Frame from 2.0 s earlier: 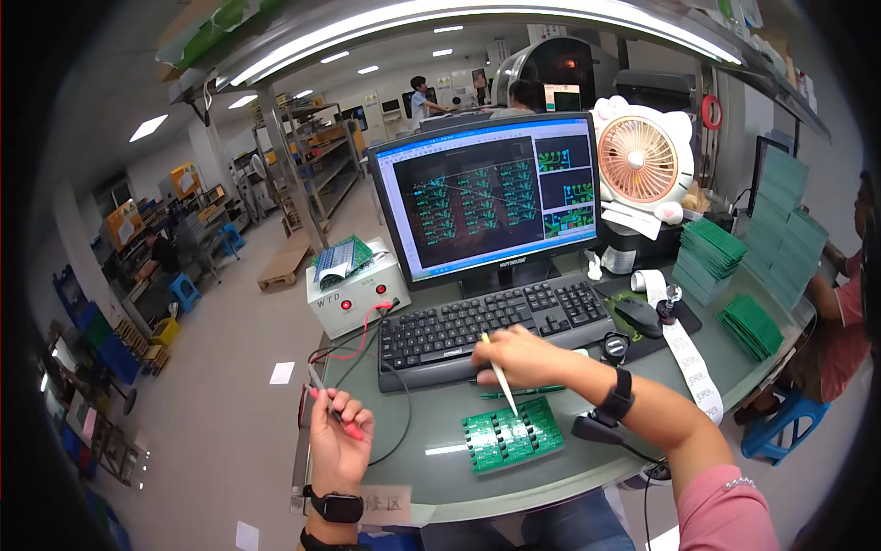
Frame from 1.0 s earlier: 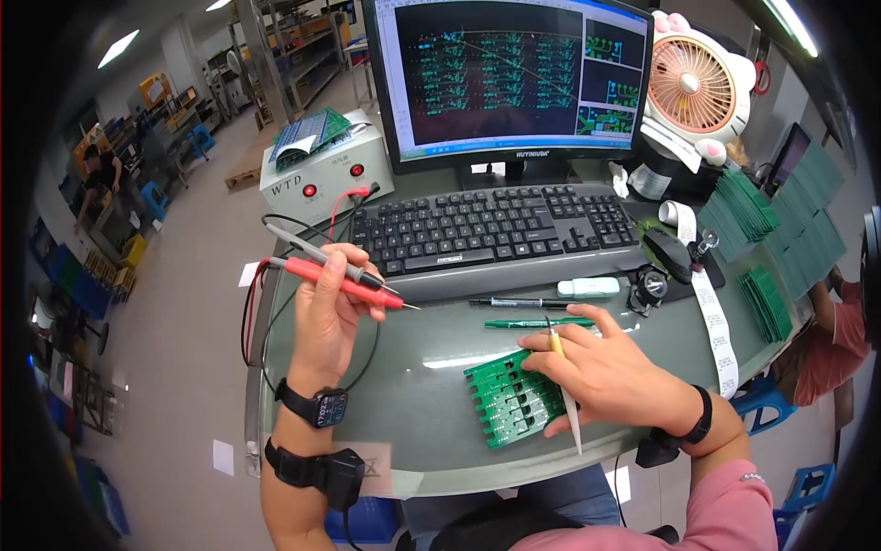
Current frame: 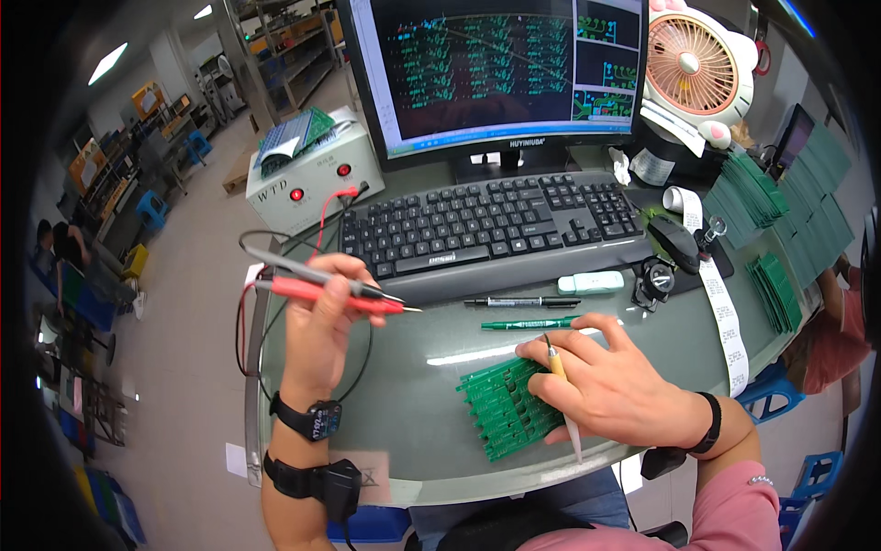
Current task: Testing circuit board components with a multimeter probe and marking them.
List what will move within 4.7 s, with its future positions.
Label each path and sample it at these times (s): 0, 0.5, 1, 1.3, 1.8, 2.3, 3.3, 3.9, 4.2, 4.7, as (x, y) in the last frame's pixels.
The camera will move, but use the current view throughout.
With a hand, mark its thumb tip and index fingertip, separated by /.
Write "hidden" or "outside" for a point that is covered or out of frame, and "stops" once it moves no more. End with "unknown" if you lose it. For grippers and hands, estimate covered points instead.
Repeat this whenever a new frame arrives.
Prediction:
red multimeter probe: (339, 296) (430, 303) (481, 376) (454, 373) (481, 388) (485, 389) (470, 364) (455, 374) (457, 384) (459, 376)
gray multimeter probe: (322, 275) (413, 280) (441, 333) (455, 334) (544, 324) (583, 319) (578, 340) (586, 305) (594, 312) (592, 312)
craft knife with white and yellow handle: (564, 398) (569, 395) (584, 375) (616, 288) (594, 306) (615, 327) (601, 357) (618, 327) (615, 337) (611, 341)
green circuit board panel: (518, 404) (520, 403) (518, 356) (466, 395) (482, 411) stops
left hand: (335, 273)/(356, 265) (433, 285)/(450, 297) (420, 311)/(491, 363) (465, 339)/(477, 371) (499, 370)/(486, 397) (503, 370)/(491, 399) (480, 350)/(496, 370) (486, 387)/(482, 381) (486, 397)/(477, 392) (488, 381)/(482, 369)
right hand: (558, 430)/(549, 387) (553, 436)/(548, 373) (547, 424)/(523, 344) (562, 259)/(556, 263) (522, 312)/(535, 309) (555, 339)/(573, 322) (539, 366)/(559, 351) (557, 318)/(567, 318) (554, 329)/(572, 319) (553, 327)/(571, 320)

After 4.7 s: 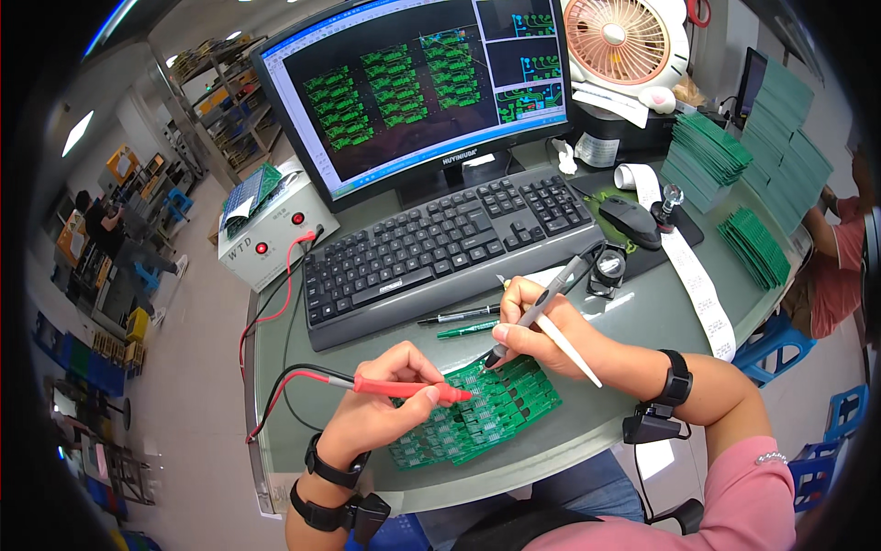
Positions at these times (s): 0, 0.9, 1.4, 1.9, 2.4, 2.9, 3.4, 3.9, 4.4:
red multimeter probe: (412, 391) (414, 395) (411, 385) (412, 387) (416, 391) (417, 388) (417, 392) (421, 386) (346, 335)
gray multimeter probe: (533, 313) (533, 306) (535, 307) (534, 308) (534, 312) (533, 310) (531, 314) (512, 298) (308, 324)
craft knife with white and yellow handle: (557, 337) (555, 335) (555, 339) (554, 339) (554, 345) (553, 342) (549, 346) (541, 327) (470, 280)
green circuit board panel: (443, 420) (443, 420) (443, 420) (443, 420) (443, 420) (443, 420) (443, 420) (443, 420) (397, 394)
left hand: (438, 393)/(433, 382) (440, 395)/(433, 387) (437, 380)/(430, 373) (440, 382)/(432, 374) (443, 384)/(434, 376) (444, 383)/(433, 373) (446, 387)/(435, 377) (446, 386)/(447, 349) (353, 317)/(371, 321)
right hand: (493, 334)/(514, 323) (494, 326)/(512, 317) (492, 330)/(513, 322) (493, 329)/(514, 321) (493, 334)/(514, 326) (494, 333)/(517, 327) (491, 338)/(510, 329) (478, 321)/(502, 314) (419, 262)/(426, 260)

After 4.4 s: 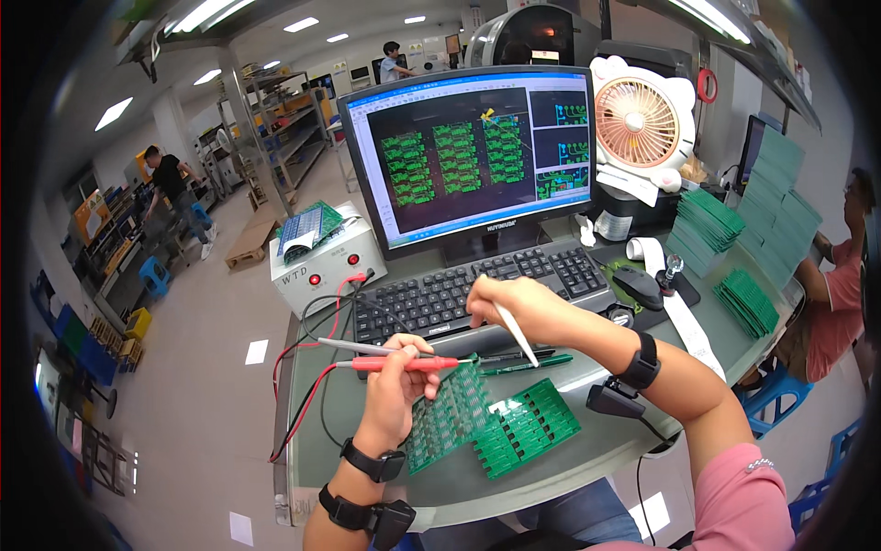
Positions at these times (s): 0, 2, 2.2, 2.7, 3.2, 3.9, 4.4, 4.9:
red multimeter probe: (405, 364) (383, 367) (383, 368) (383, 366) (382, 366) (388, 368) (443, 417) (450, 437)
gray multimeter probe: (372, 350) (364, 355) (363, 356) (365, 354) (363, 355) (368, 353) (434, 383) (442, 408)
craft knife with white and yellow handle: (512, 328) (572, 430) (573, 431) (570, 429) (568, 429) (565, 428) (564, 432) (674, 334)
green circuit board panel: (446, 416) (523, 444) (523, 445) (520, 442) (518, 443) (513, 445) (517, 448) (543, 436)
left hand: (414, 349)/(427, 354) (368, 342)/(394, 343) (368, 344)/(394, 345) (370, 344)/(396, 345) (369, 344)/(394, 345) (378, 348)/(410, 355) (465, 411)/(474, 440) (469, 427)/(497, 469)
right hand: (473, 310)/(476, 309) (562, 463)/(547, 428) (562, 462)/(548, 431) (561, 461)/(549, 428) (560, 464)/(546, 428) (558, 467)/(541, 424) (554, 469)/(542, 422) (646, 318)/(647, 307)

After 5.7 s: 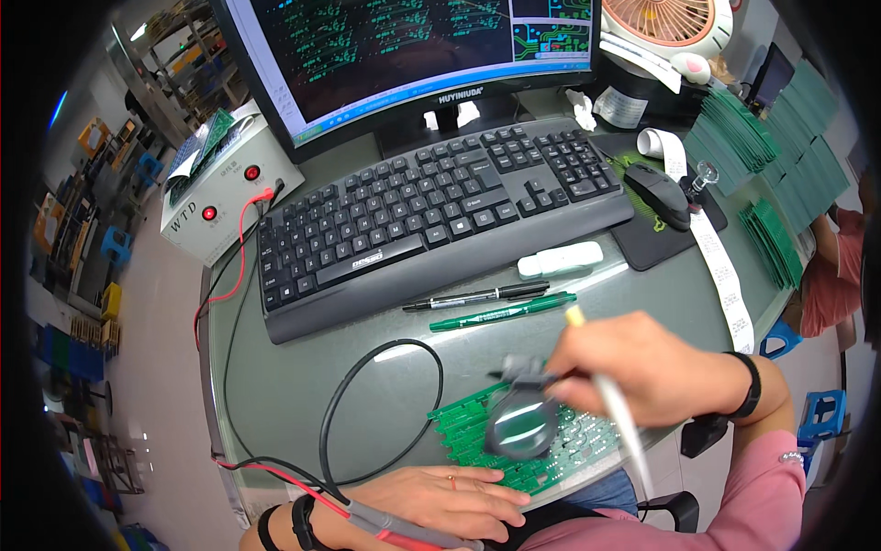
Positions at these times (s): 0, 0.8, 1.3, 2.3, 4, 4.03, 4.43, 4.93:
red multimeter probe: (406, 541) hidden hidden hidden (392, 501) (388, 491) (371, 339) (305, 325)
gray multimeter probe: (410, 529) hidden hidden hidden (364, 471) (354, 460) (337, 312) (270, 310)
craft knife with white and yellow handle: (608, 395) (548, 412) (550, 414) (537, 409) (563, 396) (573, 382) (650, 288) (531, 448)
green circuit board panel: (523, 444) (510, 431) (510, 431) (510, 431) (510, 431) (510, 431) (510, 431) (504, 438)
black folding magnifier: (522, 410) (488, 422) (492, 419) (483, 409) (501, 403) (510, 388) (614, 272) (653, 283)
left hand: outside/(497, 542) outside/(493, 538) outside/(483, 546) (459, 550)/(469, 539) (423, 513)/(474, 517) (403, 489)/(465, 504) (380, 318)/(418, 307) (306, 297)/(351, 295)
right hand: (561, 396)/(569, 371) (538, 428)/(535, 418) (545, 426)/(546, 416) (527, 429)/(542, 420) (534, 392)/(544, 370) (538, 379)/(548, 355) (632, 275)/(641, 263) (522, 475)/(484, 417)

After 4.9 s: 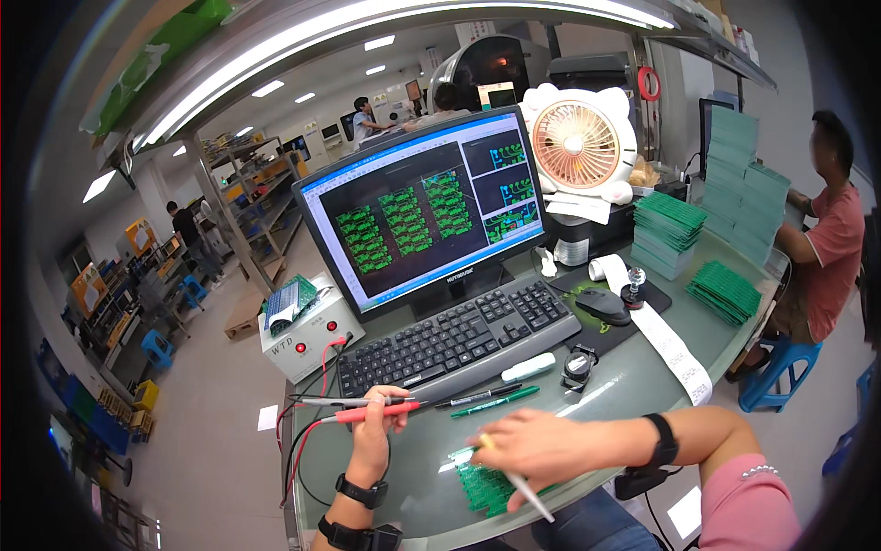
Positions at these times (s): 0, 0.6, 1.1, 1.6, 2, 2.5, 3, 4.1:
red multimeter probe: (376, 410) (356, 413) (451, 485) (506, 513) (508, 510) hidden hidden hidden
gray multimeter probe: (355, 401) (337, 401) (431, 465) hidden hidden hidden hidden hidden
craft knife with white and yellow handle: (516, 478) (542, 428) (609, 360) (615, 372) (566, 406) (544, 435) (535, 429) (533, 419)
green circuit board panel: (504, 482) (493, 462) (493, 482) (497, 475) stops
black folding magnifier: (578, 366) (578, 366) (571, 367) (579, 373) (518, 423) (504, 445) (509, 426) (513, 411)
left hand: (378, 394)/(402, 396) (353, 392)/(372, 396) (473, 486)/(506, 494) (493, 515)/(514, 511) (496, 517)/(514, 506) (495, 517)/(507, 514) (488, 529)/(506, 520) (483, 529)/(496, 526)
right hand: (514, 500)/(481, 457) (526, 485)/(503, 431) (581, 351)/(584, 345) (602, 377)/(604, 365) (541, 419)/(543, 402) (533, 445)/(528, 435) (528, 436)/(537, 427) (526, 427)/(526, 418)

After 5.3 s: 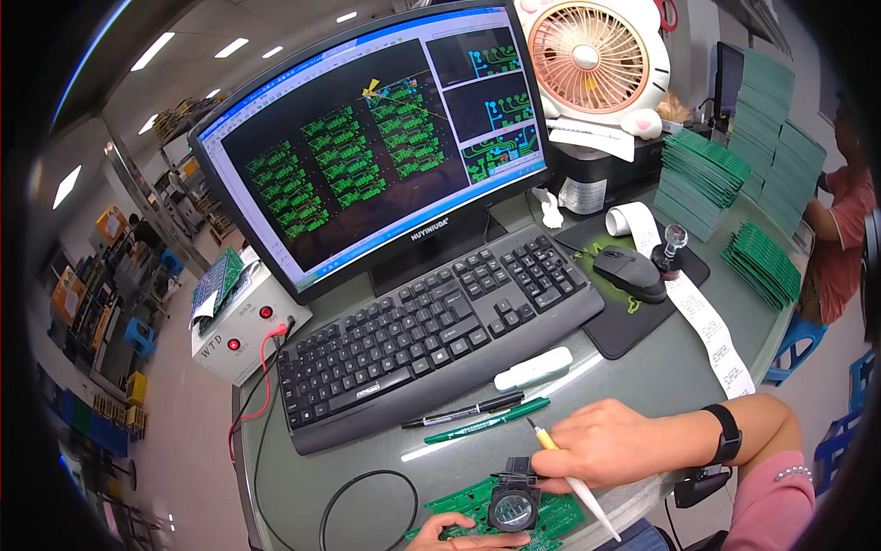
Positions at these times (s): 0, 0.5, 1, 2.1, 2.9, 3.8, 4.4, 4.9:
craft knife with white and yellow handle: (574, 479) (575, 464) (598, 408) (530, 473) (528, 477) (540, 475) (529, 481) (530, 476)
black folding magnifier: (513, 500) (520, 492) (539, 408) (492, 481) (492, 480) (497, 489) (495, 480) (493, 479)
right hand: (543, 490)/(558, 465) (540, 473)/(561, 454) (543, 405)/(547, 398) (531, 492)/(531, 481) (531, 499)/(534, 485) (546, 472)/(562, 464) (527, 494)/(549, 482) (530, 490)/(543, 480)

